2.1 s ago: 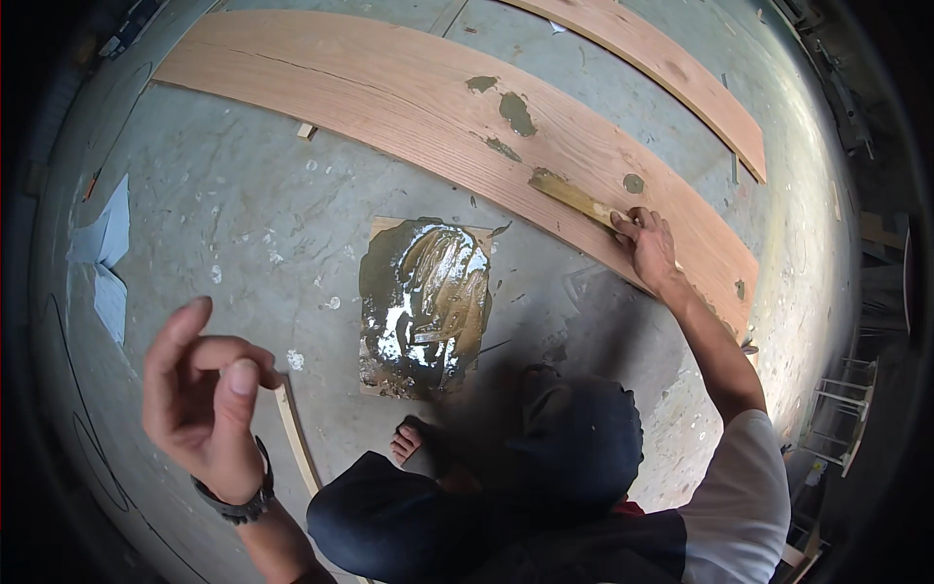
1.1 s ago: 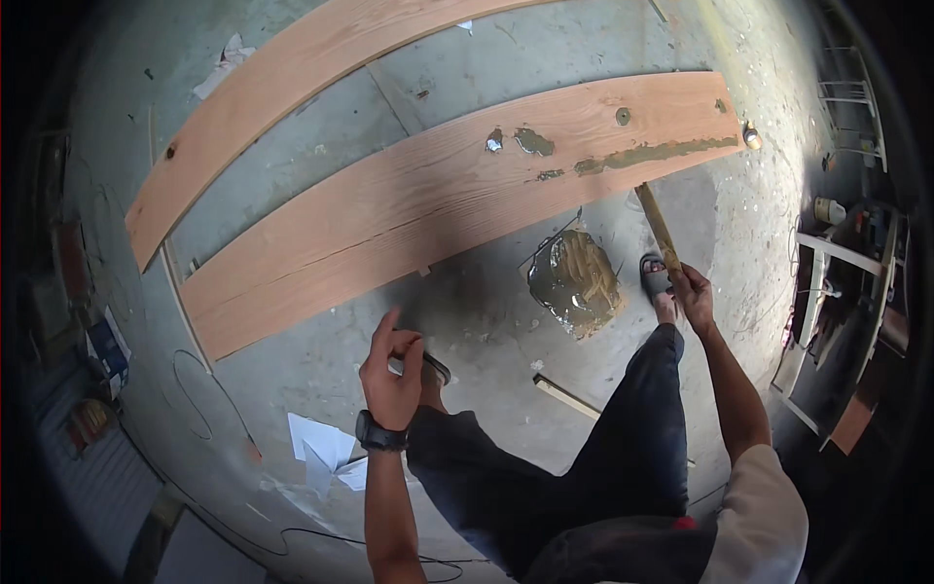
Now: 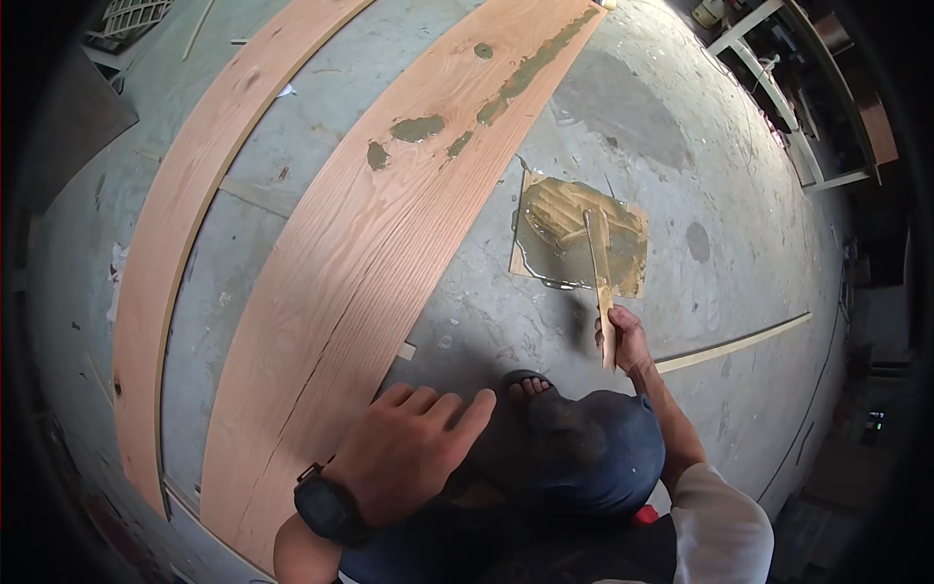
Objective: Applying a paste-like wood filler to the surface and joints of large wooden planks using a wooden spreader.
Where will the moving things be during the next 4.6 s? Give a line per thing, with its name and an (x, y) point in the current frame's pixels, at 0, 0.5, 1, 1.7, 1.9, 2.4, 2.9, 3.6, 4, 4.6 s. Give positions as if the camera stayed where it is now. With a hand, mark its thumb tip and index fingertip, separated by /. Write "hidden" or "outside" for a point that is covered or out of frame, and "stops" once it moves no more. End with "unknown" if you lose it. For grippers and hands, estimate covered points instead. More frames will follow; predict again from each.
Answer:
flat wooden spreader stick: (601, 285) (508, 152) (487, 177) (567, 232) (631, 287) (600, 298) (468, 220) (459, 221) (446, 247) (639, 311)
left hand: (462, 437)/(485, 393) (431, 475)/(449, 430) (418, 484)/(425, 439) (424, 479)/(440, 437) (435, 477)/(454, 434) (455, 489)/(472, 447) (468, 498)/(482, 457) (459, 505)/(467, 463) (458, 505)/(465, 461) (458, 496)/(475, 465)
right hand: (611, 306)/(600, 311) (542, 184)/(539, 178) (532, 208)/(528, 194) (590, 280)/(588, 268) (637, 319)/(637, 313) (609, 317)/(599, 323) (514, 248)/(507, 242) (505, 252)/(502, 234) (495, 272)/(488, 251) (638, 346)/(640, 341)

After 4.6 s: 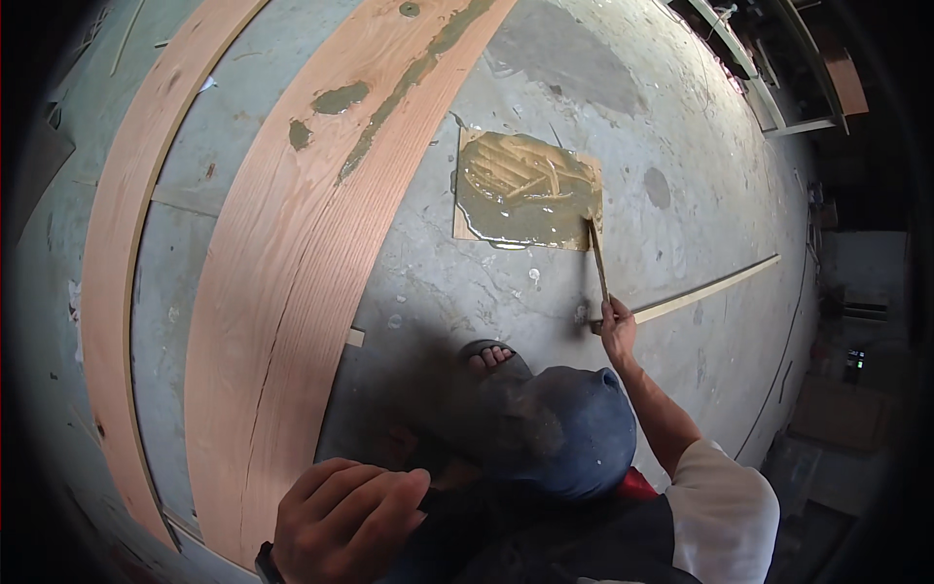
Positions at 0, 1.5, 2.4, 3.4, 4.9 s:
flat wooden spreader stick: (600, 264) (392, 194) (596, 223) (364, 264) (401, 187)
left hand: (412, 508)/(419, 479) (423, 525)/(422, 498) (416, 528)/(422, 501) (441, 532)/(454, 510) (429, 541)/(430, 517)
right hand: (603, 301)/(604, 296) (445, 226)/(435, 204) (598, 255)/(601, 248) (426, 278)/(417, 265) (445, 220)/(439, 198)

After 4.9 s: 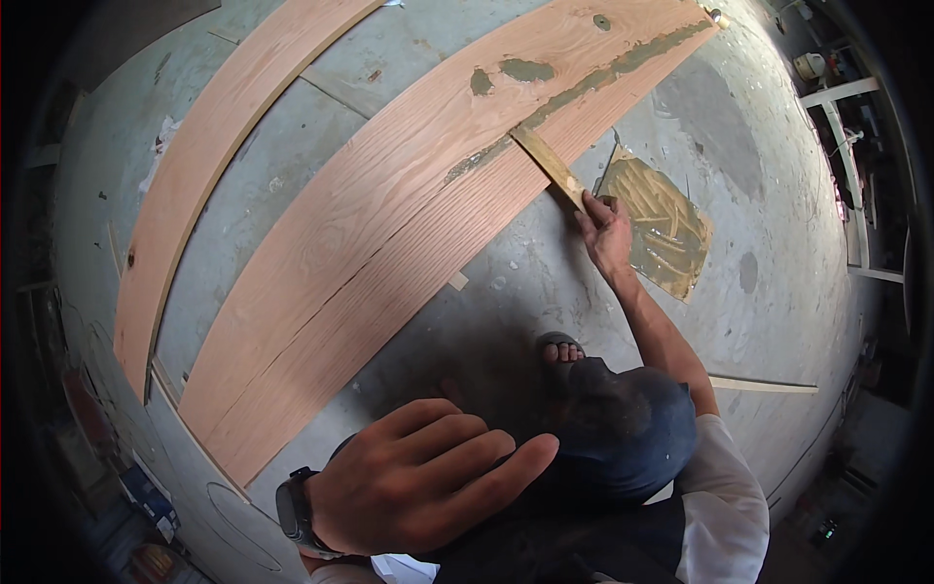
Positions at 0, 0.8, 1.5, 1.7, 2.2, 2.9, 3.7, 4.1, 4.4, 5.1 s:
flat wooden spreader stick: (553, 169) (632, 179) (615, 308) (591, 278) (475, 225) (500, 200) (495, 211) (500, 208) (476, 229) (648, 320)
left hand: (514, 476)/(544, 444) (512, 479)/(538, 441) (528, 464)/(560, 429) (523, 469)/(562, 438) (513, 488)/(559, 460) (506, 488)/(553, 459) (511, 480)/(556, 451) (513, 479)/(557, 447) (516, 474)/(563, 441) (525, 454)/(559, 421)
right hand: (579, 215)/(582, 195) (641, 229)/(645, 218) (619, 333)/(606, 337) (601, 312)/(586, 315) (526, 258)/(520, 236) (539, 246)/(537, 221) (540, 250)/(536, 225) (543, 248)/(544, 223) (516, 273)/(516, 247) (642, 344)/(631, 344)

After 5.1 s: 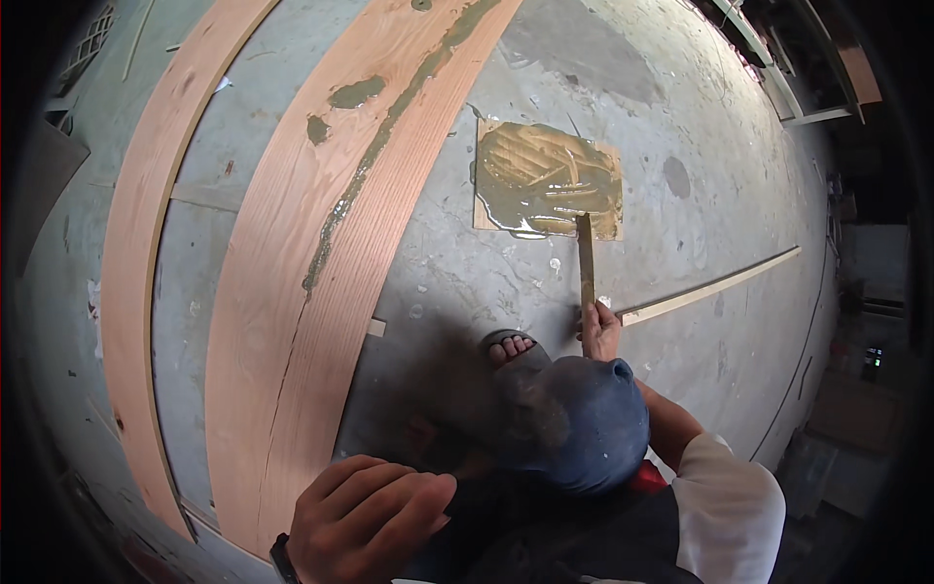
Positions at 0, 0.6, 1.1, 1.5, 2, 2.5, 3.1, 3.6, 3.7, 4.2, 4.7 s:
flat wooden spreader stick: (587, 274) (392, 328) (348, 313) (350, 316) (358, 297) (395, 287) (503, 282) (355, 367) (334, 381) (353, 309) (347, 315)
left hand: (438, 511)/(444, 482) (446, 569)/(443, 541) outside/(404, 569) outside/(417, 573) outside outside outside/(454, 574) outside outside outside outside
right hand: (590, 300)/(580, 304) (448, 332)/(436, 332) (406, 312)/(386, 297) (414, 324)/(393, 309) (419, 314)/(400, 298) (454, 334)/(451, 315) (513, 299)/(503, 303) (401, 377)/(394, 374) (384, 384)/(376, 376) (411, 330)/(398, 314) (410, 333)/(393, 320)

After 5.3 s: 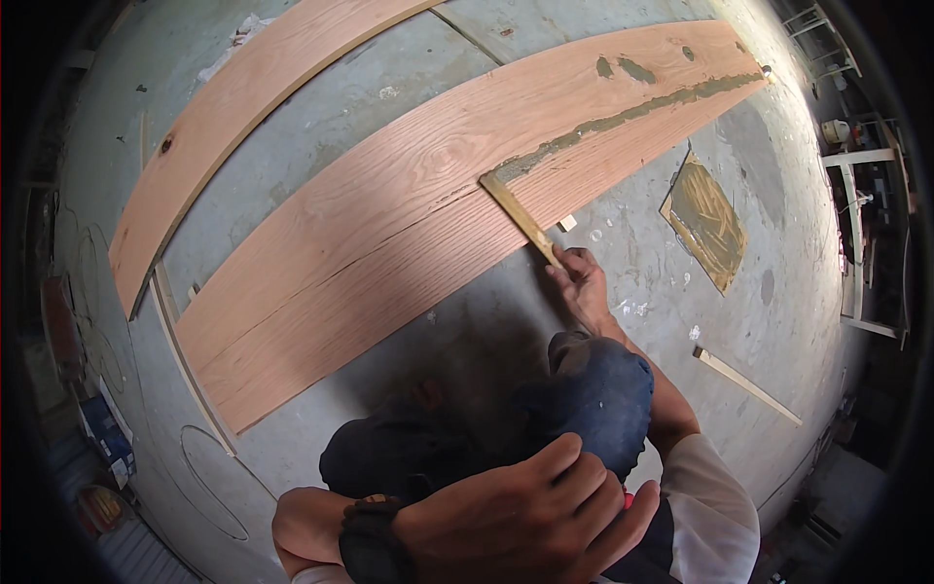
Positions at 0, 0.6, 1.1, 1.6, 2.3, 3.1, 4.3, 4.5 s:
flat wooden spreader stick: (521, 219) (535, 212) (538, 225) (695, 301) (602, 241) (498, 231) (558, 209) (696, 261)
left hand: (618, 520)/(641, 492) (616, 521)/(643, 499) (609, 511)/(642, 484) (625, 474)/(667, 448) (628, 502)/(660, 467) (604, 522)/(589, 497) (628, 504)/(673, 472) (595, 493)/(645, 464)
right hand: (551, 269)/(555, 249) (576, 252)/(573, 232) (575, 266)/(579, 247) (690, 309)/(682, 310) (617, 277)/(599, 275) (550, 262)/(540, 241) (592, 257)/(596, 241) (683, 289)/(683, 285)

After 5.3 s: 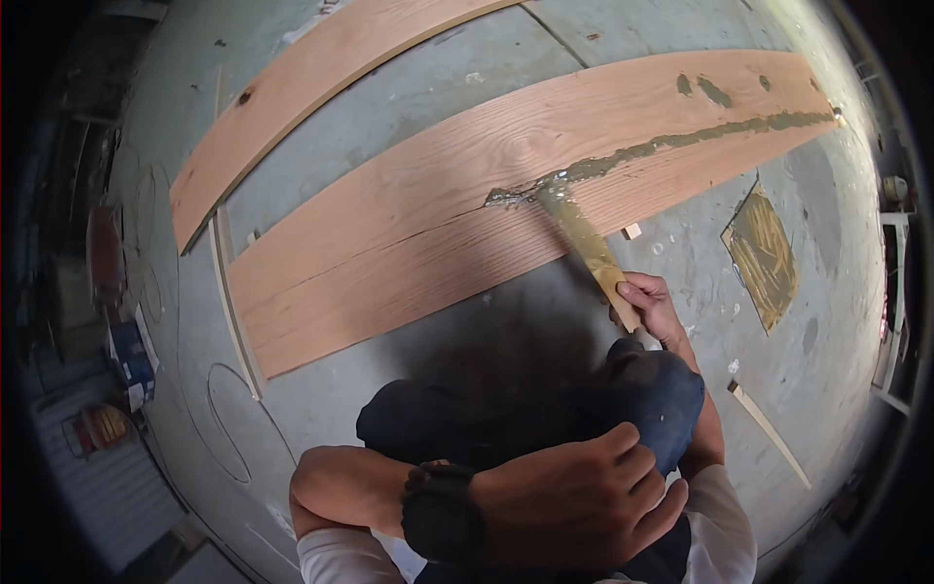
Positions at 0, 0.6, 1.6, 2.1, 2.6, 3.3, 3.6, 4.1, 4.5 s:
flat wooden spreader stick: (591, 251) (518, 221) (565, 216) (569, 241) (575, 215) (547, 239) (598, 216) (585, 210) (506, 259)
left hand: (643, 519)/(672, 480) (573, 551)/(567, 532) (539, 566)/(539, 532) (547, 550)/(566, 522) (581, 542)/(588, 515) (572, 539)/(599, 516) (586, 538)/(613, 513) (603, 527)/(632, 501) (585, 535)/(615, 510)
right hand: (622, 284)/(608, 283) (580, 241)/(564, 220) (609, 256)/(604, 229) (588, 282)/(582, 282) (615, 258)/(610, 235) (582, 286)/(586, 261) (611, 272)/(620, 251) (613, 262)/(616, 239) (538, 307)/(539, 280)

